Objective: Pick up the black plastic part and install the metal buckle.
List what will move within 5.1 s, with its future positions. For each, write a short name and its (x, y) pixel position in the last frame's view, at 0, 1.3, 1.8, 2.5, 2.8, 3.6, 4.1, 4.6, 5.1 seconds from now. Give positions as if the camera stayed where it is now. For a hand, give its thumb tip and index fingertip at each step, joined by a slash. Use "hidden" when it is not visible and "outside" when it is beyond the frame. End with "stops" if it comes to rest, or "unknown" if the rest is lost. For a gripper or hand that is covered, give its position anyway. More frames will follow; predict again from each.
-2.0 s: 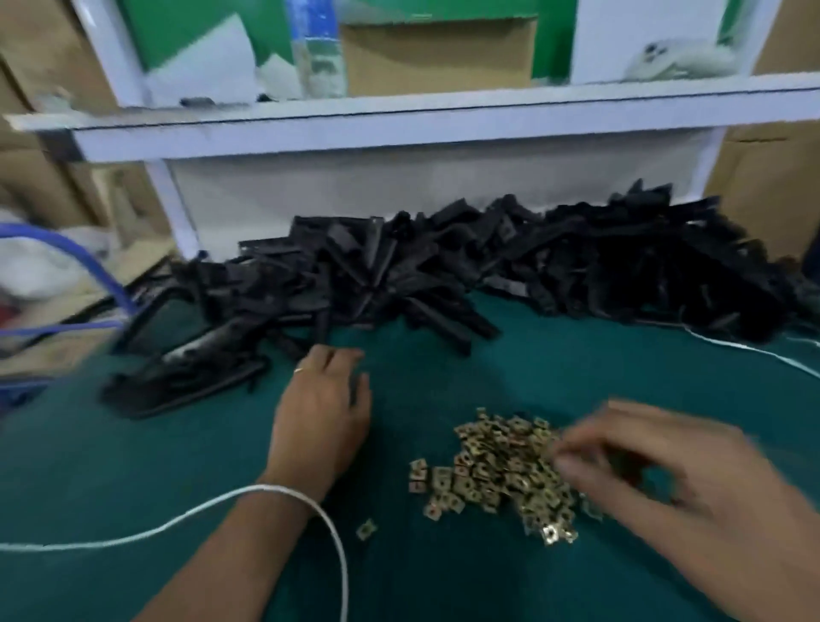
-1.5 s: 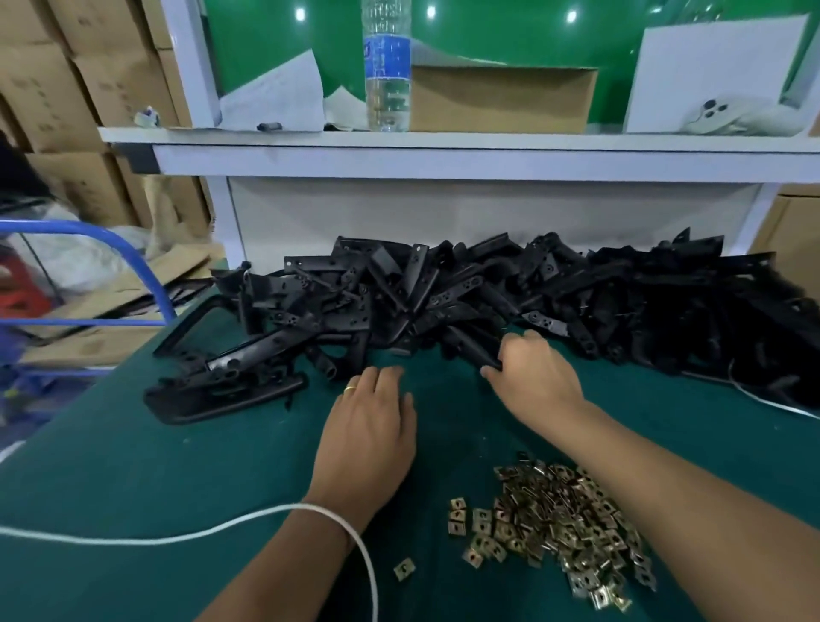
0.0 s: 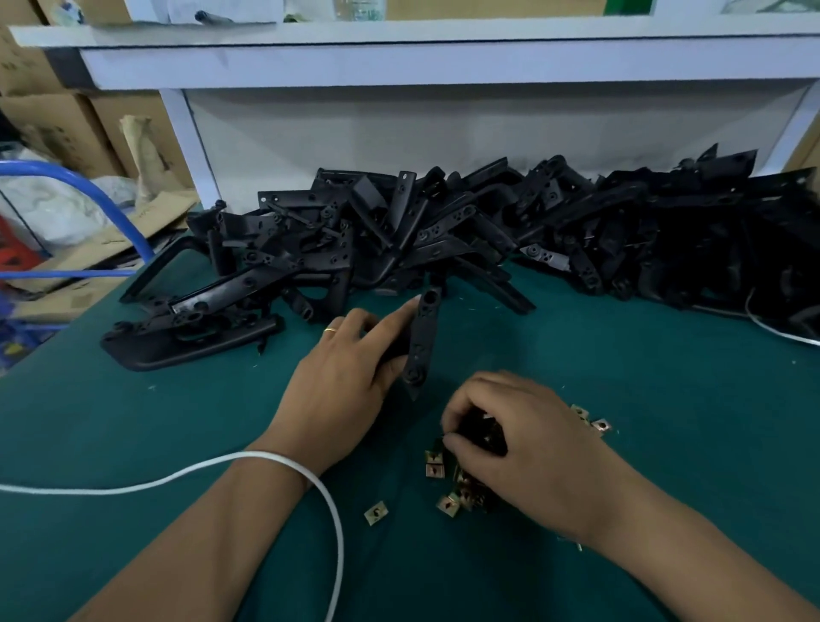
black plastic handle part: (418, 340) (464, 373) (465, 374) (470, 381) (464, 366) (434, 337) stops
brass metal buckle clip: hidden (494, 347) (491, 352) (487, 357) (482, 357) (444, 323) (441, 314) stops
brass metal buckle clip: hidden hidden hidden hidden hidden hidden (489, 371) (492, 352) (476, 366)
left hand: (401, 356)/(412, 295) (443, 371)/(461, 304) (445, 371)/(462, 306) (431, 375)/(465, 312) (436, 364)/(454, 298) (408, 351)/(411, 283) stops
right hand: (445, 433)/(452, 437) (508, 355)/(498, 340) (505, 356)/(500, 341) (501, 361)/(509, 348) (495, 350)/(511, 321) (484, 411)/(496, 411) (478, 378)/(493, 365) (492, 363)/(484, 341) (487, 362)/(469, 383)

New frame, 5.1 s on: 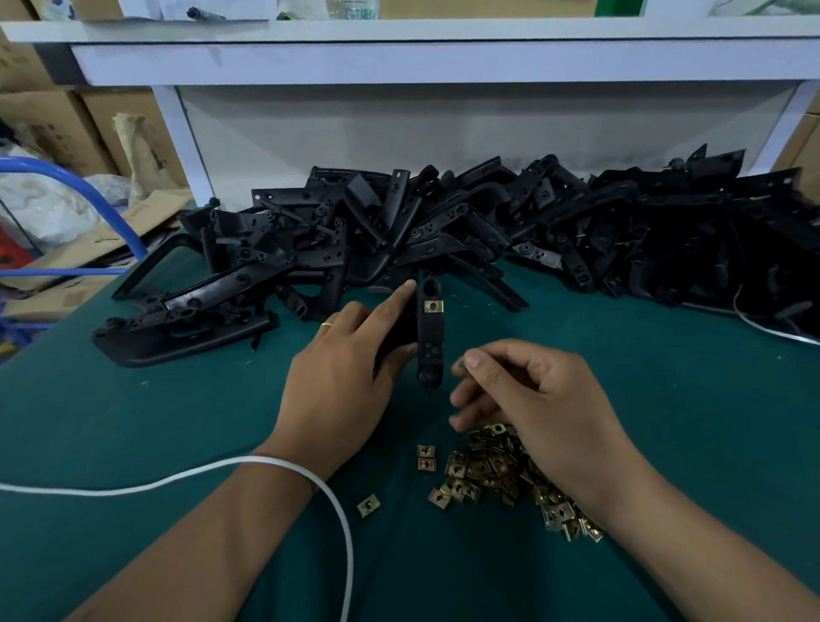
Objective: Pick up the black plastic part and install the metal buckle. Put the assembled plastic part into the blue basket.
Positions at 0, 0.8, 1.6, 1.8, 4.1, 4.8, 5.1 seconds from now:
black plastic handle part: (427, 330) (440, 345) (432, 358) (434, 359) hidden hidden hidden
brass metal buckle clip: (434, 307) (450, 321) (447, 329) (451, 331) hidden hidden hidden
brass metal buckle clip: (466, 360) (457, 368) (446, 381) (446, 380) hidden hidden hidden
left hand: (406, 345)/(404, 275) (421, 356)/(425, 282) (414, 363)/(433, 297) (416, 360)/(435, 293) unknown
right hand: (477, 356)/(459, 377) (466, 368)/(453, 382) (466, 386)/(436, 377) (464, 384)/(435, 375) unknown

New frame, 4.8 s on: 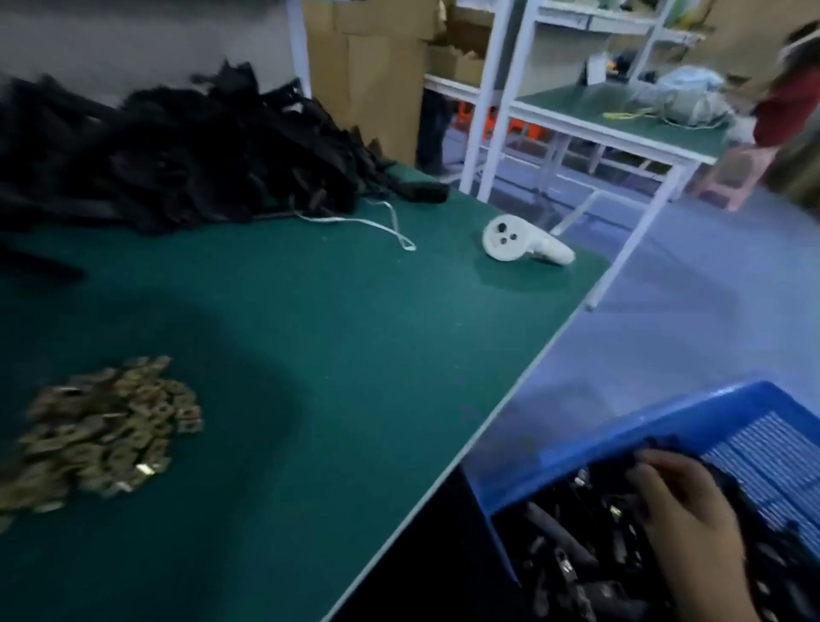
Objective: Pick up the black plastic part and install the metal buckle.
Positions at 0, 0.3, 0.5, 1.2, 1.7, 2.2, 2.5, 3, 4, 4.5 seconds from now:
black plastic handle part: (38, 264) (38, 264) (38, 264) outside outside outside outside outside outside (1, 408)

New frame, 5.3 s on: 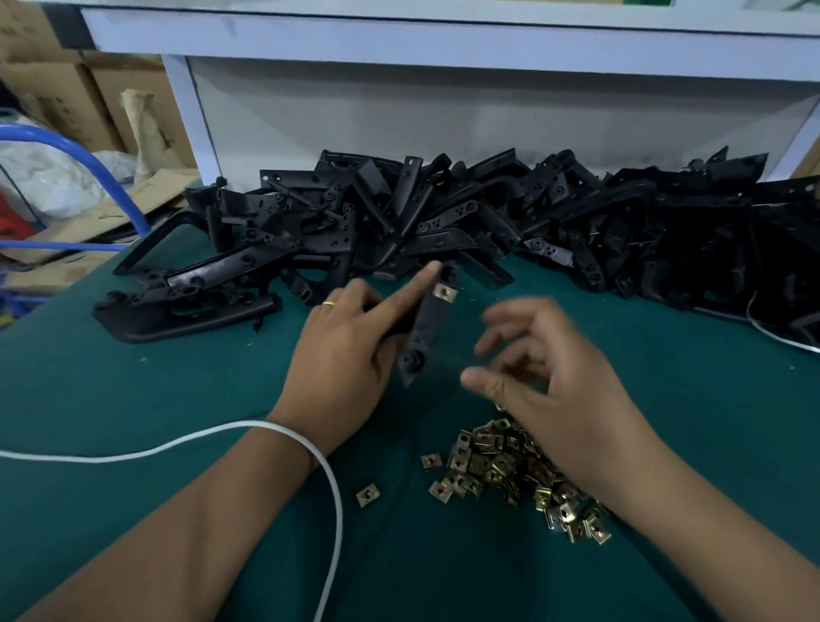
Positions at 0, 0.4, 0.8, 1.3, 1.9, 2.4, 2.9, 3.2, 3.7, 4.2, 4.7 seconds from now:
black plastic handle part: (423, 326) (424, 320) (425, 319) (443, 327) (462, 329) (468, 334) (457, 333) (458, 333) (476, 314) (510, 343) (514, 368)
brass metal buckle clip: (445, 292) (441, 294) (442, 293) (460, 299) (474, 294) (484, 304) (474, 295) (476, 299) (494, 297) (541, 328) (542, 339)
brass metal buckle clip: (432, 460) (432, 463) (475, 347) (492, 335) (484, 342) (479, 349) (463, 348) (459, 352) (485, 345) (537, 383) (519, 393)
left hand: (387, 327)/(421, 254) (400, 330)/(413, 261) (397, 333)/(413, 262) (414, 344)/(430, 267) (435, 346)/(435, 265) (441, 357)/(451, 285) (431, 363)/(448, 281) (421, 357)/(449, 278) (445, 350)/(443, 259) (484, 385)/(495, 295) (487, 383)/(505, 297)
right hand: (464, 373)/(476, 322) (427, 460)/(436, 456) (484, 357)/(473, 336) (504, 337)/(489, 333) (496, 333)/(476, 354) (490, 337)/(484, 363) (477, 346)/(442, 369) (473, 356)/(429, 367) (496, 337)/(488, 328) (553, 325)/(543, 336) (544, 328)/(534, 363)

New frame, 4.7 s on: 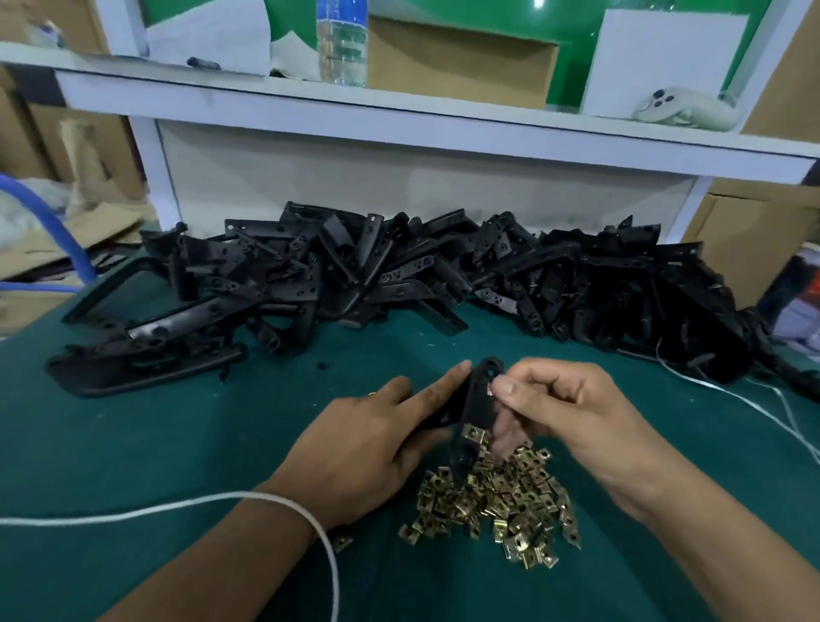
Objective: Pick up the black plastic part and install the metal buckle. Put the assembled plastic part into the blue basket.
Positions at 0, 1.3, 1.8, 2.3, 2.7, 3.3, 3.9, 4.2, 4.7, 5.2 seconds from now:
black plastic handle part: hidden hidden hidden hidden (571, 309) (525, 341) (417, 386) (417, 396) (420, 396) (444, 408)
brass metal buckle clip: hidden hidden hidden hidden hidden hidden hidden hidden (464, 446) (474, 386)

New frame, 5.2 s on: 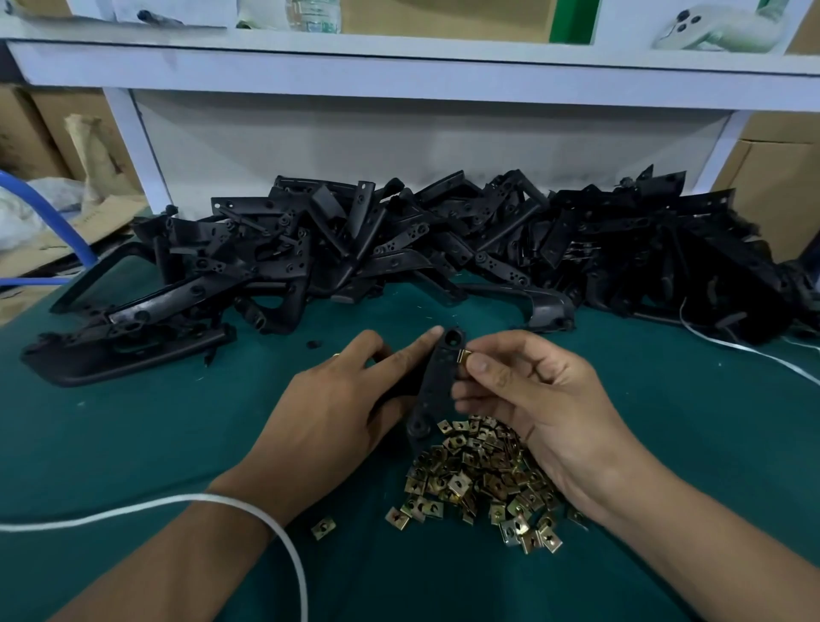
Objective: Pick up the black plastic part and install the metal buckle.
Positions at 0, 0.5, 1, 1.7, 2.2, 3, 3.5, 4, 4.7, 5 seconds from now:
black plastic handle part: (434, 383) (429, 381) (432, 388) (446, 394) (407, 354) (416, 359) (425, 364) (431, 369) (432, 358) (431, 359)
brass metal buckle clip: (465, 358) (460, 364) (463, 361) (461, 365) (418, 329) (427, 334) (436, 332) (445, 342) (440, 329) (439, 328)
brass metal buckle clip: hidden hidden hidden hidden hidden (473, 359) (446, 377) (439, 390) (458, 373) (453, 372)
left hand: (411, 393)/(433, 322) (410, 393)/(426, 316) (407, 397)/(427, 323) (417, 384)/(435, 320) (384, 368)/(389, 299) (391, 374)/(401, 300) (403, 375)/(411, 297) (392, 370)/(408, 302) (406, 370)/(405, 296) (401, 374)/(404, 299)
right hand: (478, 369)/(467, 356) (470, 364)/(455, 368) (477, 360)/(460, 380) (479, 359)/(467, 399) (454, 422)/(451, 417) (478, 367)/(469, 356) (455, 377)/(439, 392) (449, 383)/(441, 404) (473, 365)/(461, 373) (467, 371)/(454, 376)

